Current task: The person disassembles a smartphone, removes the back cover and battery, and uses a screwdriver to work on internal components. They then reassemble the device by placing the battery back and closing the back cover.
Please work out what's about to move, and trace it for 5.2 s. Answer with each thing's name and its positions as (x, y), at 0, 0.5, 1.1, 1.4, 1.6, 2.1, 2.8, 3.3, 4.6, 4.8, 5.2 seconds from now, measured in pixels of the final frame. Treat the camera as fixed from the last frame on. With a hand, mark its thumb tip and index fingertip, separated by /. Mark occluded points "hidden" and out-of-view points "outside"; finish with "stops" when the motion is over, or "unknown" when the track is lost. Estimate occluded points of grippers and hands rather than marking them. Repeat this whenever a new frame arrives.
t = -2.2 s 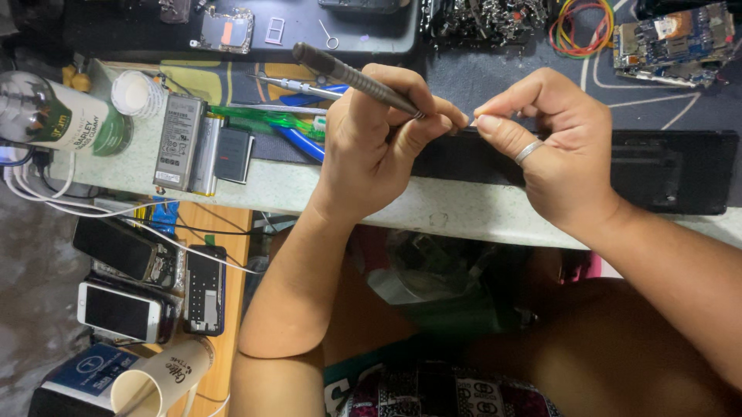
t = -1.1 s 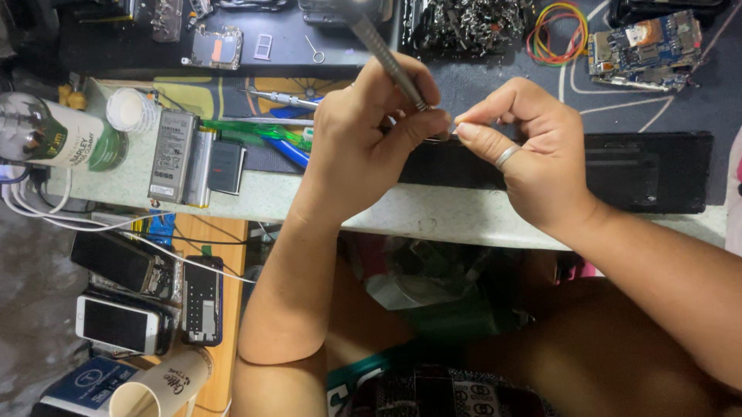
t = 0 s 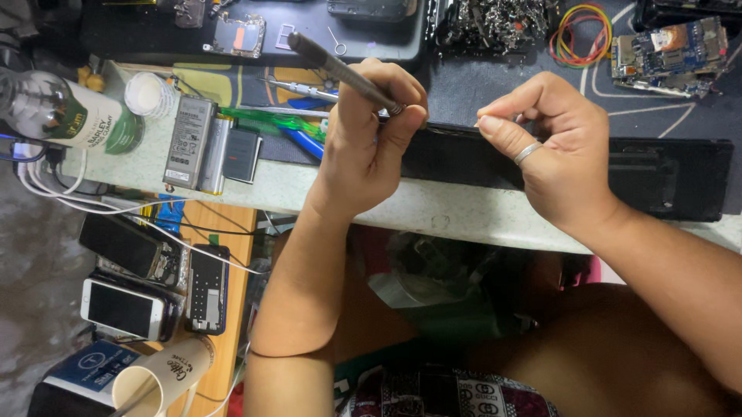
silver metal precision knife tool: (354, 81) (355, 47) (355, 40) (356, 29) (367, 23) (375, 35) (342, 52) (335, 31) (293, 45) (316, 45) (323, 40)
black smartphone: (499, 153) (496, 149) (423, 125) (422, 123) (429, 122) (422, 123) (421, 120) (445, 116) (433, 123) (423, 127) (420, 136)
left hand: (422, 106)/(406, 96) (410, 88)/(394, 73) (399, 75)/(379, 32) (395, 70)/(379, 23) (407, 76)/(396, 34) (405, 64)/(397, 42) (366, 61)/(353, 50) (376, 61)/(360, 34) (353, 69)/(335, 42) (361, 71)/(341, 46) (363, 64)/(353, 40)
right hand: (485, 124)/(495, 122) (486, 115)/(495, 111) (435, 127)/(423, 98) (442, 130)/(430, 104) (446, 129)/(434, 102) (447, 131)/(436, 102) (454, 131)/(448, 110) (437, 135)/(415, 97) (435, 121)/(406, 103) (436, 121)/(404, 107) (425, 118)/(407, 111)

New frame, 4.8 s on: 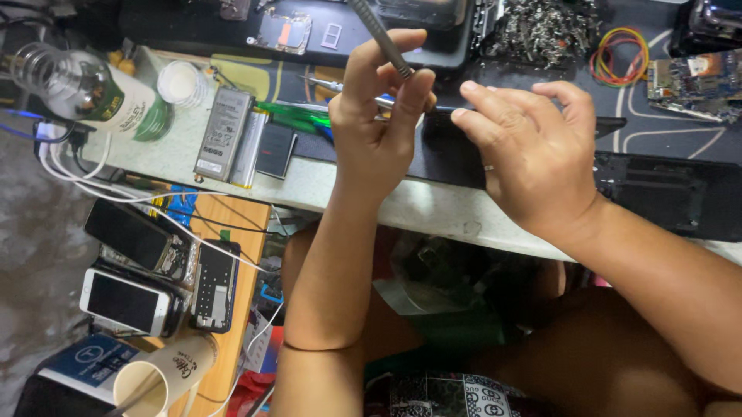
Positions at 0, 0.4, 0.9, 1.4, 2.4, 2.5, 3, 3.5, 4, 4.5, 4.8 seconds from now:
silver metal precision knife tool: (385, 44) (387, 40) (378, 41) (378, 46) outside outside outside outside outside outside outside
black smartphone: (475, 133) (472, 141) (475, 131) (482, 118) (511, 87) (513, 87) (509, 80) (500, 89) (505, 93) (508, 90) (505, 96)
left hand: (426, 74)/(410, 47) (424, 67)/(415, 44) (418, 65)/(405, 39) (417, 65)/(402, 51) outside outside outside outside outside outside outside
right hand: (485, 129)/(463, 112) (475, 125)/(466, 116) (484, 121)/(478, 113) (489, 119)/(480, 101) (525, 81)/(556, 25) (522, 79)/(559, 19) (485, 87)/outside (455, 135)/(511, 3) (457, 141)/(516, 12) (457, 142)/(518, 18) (456, 143)/(515, 23)

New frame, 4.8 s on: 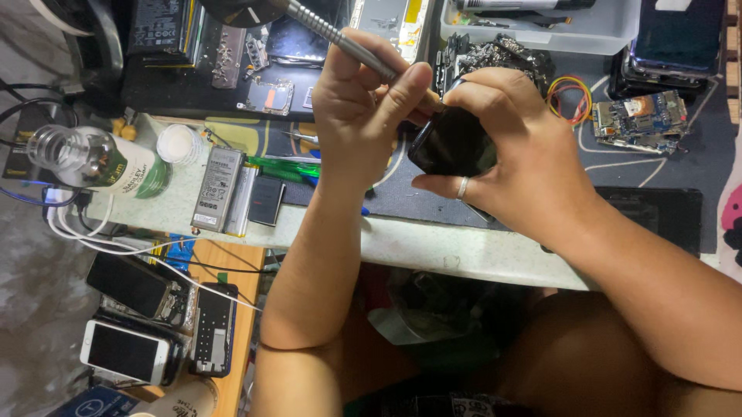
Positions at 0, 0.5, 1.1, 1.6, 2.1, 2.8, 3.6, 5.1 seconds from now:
silver metal precision knife tool: (357, 52) (350, 48) (346, 67) (352, 57) (349, 69) (352, 84) (361, 57) (342, 73)
black smartphone: (458, 148) (461, 147) (468, 143) (472, 143) (476, 141) (474, 141) (471, 144) (483, 139)
left hand: (420, 72)/(396, 65) (424, 74)/(401, 62) (430, 85)/(402, 78) (425, 80)/(400, 73) (429, 84)/(403, 77) (438, 97)/(410, 89) (428, 79)/(407, 75) (431, 100)/(403, 92)
right hand: (424, 188)/(456, 94) (425, 187)/(461, 95) (430, 180)/(468, 91) (433, 178)/(473, 90) (434, 176)/(479, 88) (434, 175)/(476, 89) (432, 179)/(473, 96) (437, 167)/(486, 89)

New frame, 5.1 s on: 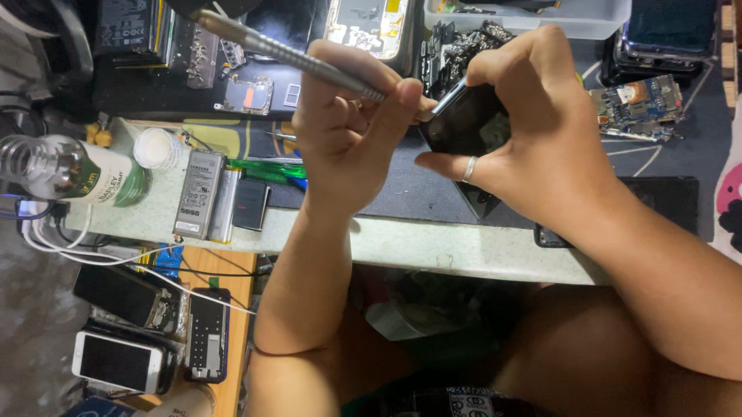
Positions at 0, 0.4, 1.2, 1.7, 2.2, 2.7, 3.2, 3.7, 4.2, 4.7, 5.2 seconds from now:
silver metal precision knife tool: (315, 68) (327, 80) (325, 87) (320, 95) (315, 91) (342, 116) (359, 132) (352, 100) (358, 130) (371, 136) (359, 111)
black smartphone: (471, 131) (479, 127) (481, 121) (473, 121) (465, 126) (488, 125) (489, 125) (490, 127) (493, 121) (498, 122) (493, 126)
left hand: (413, 92)/(381, 85) (424, 97)/(393, 93) (417, 83)/(388, 83) (410, 87)/(380, 85) (400, 84)/(370, 85) (426, 103)/(395, 94) (448, 106)/(413, 100) (433, 97)/(406, 94) (443, 108)/(411, 106) (461, 115)/(429, 111) (453, 113)/(422, 110)
right hand: (425, 162)/(470, 78) (436, 154)/(492, 68) (432, 142)/(504, 52) (425, 160)/(458, 65) (421, 163)/(452, 80) (440, 141)/(495, 61) (441, 143)/(502, 62) (439, 145)/(501, 62) (446, 141)/(514, 58) (449, 140)/(518, 60) (443, 146)/(510, 74)

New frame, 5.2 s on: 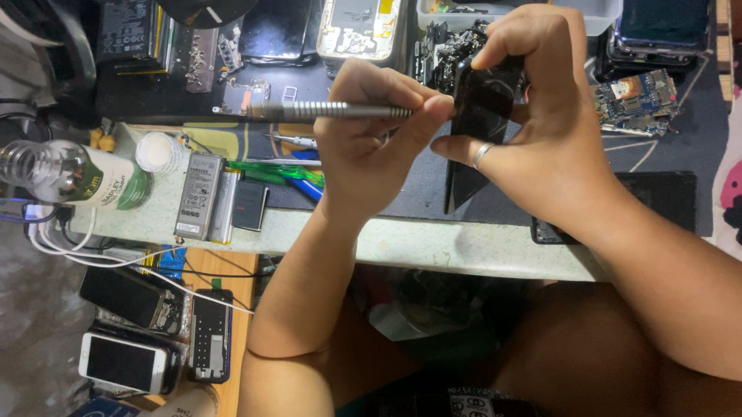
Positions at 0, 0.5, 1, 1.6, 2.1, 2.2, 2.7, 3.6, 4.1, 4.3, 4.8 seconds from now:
silver metal precision knife tool: (348, 110) (367, 137) (368, 161) (381, 167) (390, 157) (386, 153) (361, 104) (377, 168) (376, 158) (371, 154) (357, 109)
black smartphone: (480, 122) (478, 125) (488, 85) (485, 95) (491, 92) (489, 92) (474, 105) (486, 92) (483, 93) (481, 93) (475, 103)
left hand: (441, 110)/(410, 108) (452, 118)/(423, 112) (458, 128)/(428, 118) (466, 133)/(430, 122) (469, 135)/(435, 122) (465, 132)/(432, 121) (446, 114)/(413, 101) (460, 134)/(424, 126) (455, 128)/(424, 126) (449, 124)/(419, 124) (445, 115)/(408, 106)
right hand: (433, 143)/(494, 69) (436, 145)/(497, 54) (451, 128)/(528, 59) (515, 70)/(539, 65) (514, 74)/(541, 65) (511, 75)/(539, 66) (507, 84)/(534, 70) (510, 74)/(540, 61) (503, 78)/(532, 67) stops

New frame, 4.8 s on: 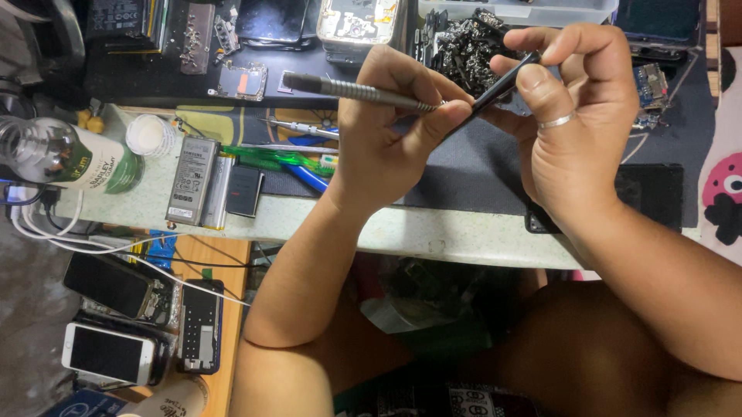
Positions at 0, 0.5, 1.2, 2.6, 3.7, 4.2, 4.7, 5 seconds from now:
silver metal precision knife tool: (373, 95) (379, 111) (424, 118) (454, 89) (465, 76) (475, 78) (474, 81) (482, 84)
black smartphone: (494, 93) (499, 90) (516, 140) (489, 155) (497, 155) stops
left hand: (464, 104)/(426, 93) (467, 112)/(434, 100) (488, 142)/(461, 126) (503, 127)/(477, 110) (502, 108)/(485, 50) (505, 107)/(487, 50) (502, 112)/(491, 61) (505, 118)/(505, 64)
right hand: (527, 73)/(556, 55) (515, 98)/(556, 68) (517, 159)/(538, 114) (507, 153)/(511, 130) (516, 150)/(517, 133) (516, 147)/(518, 141) stops

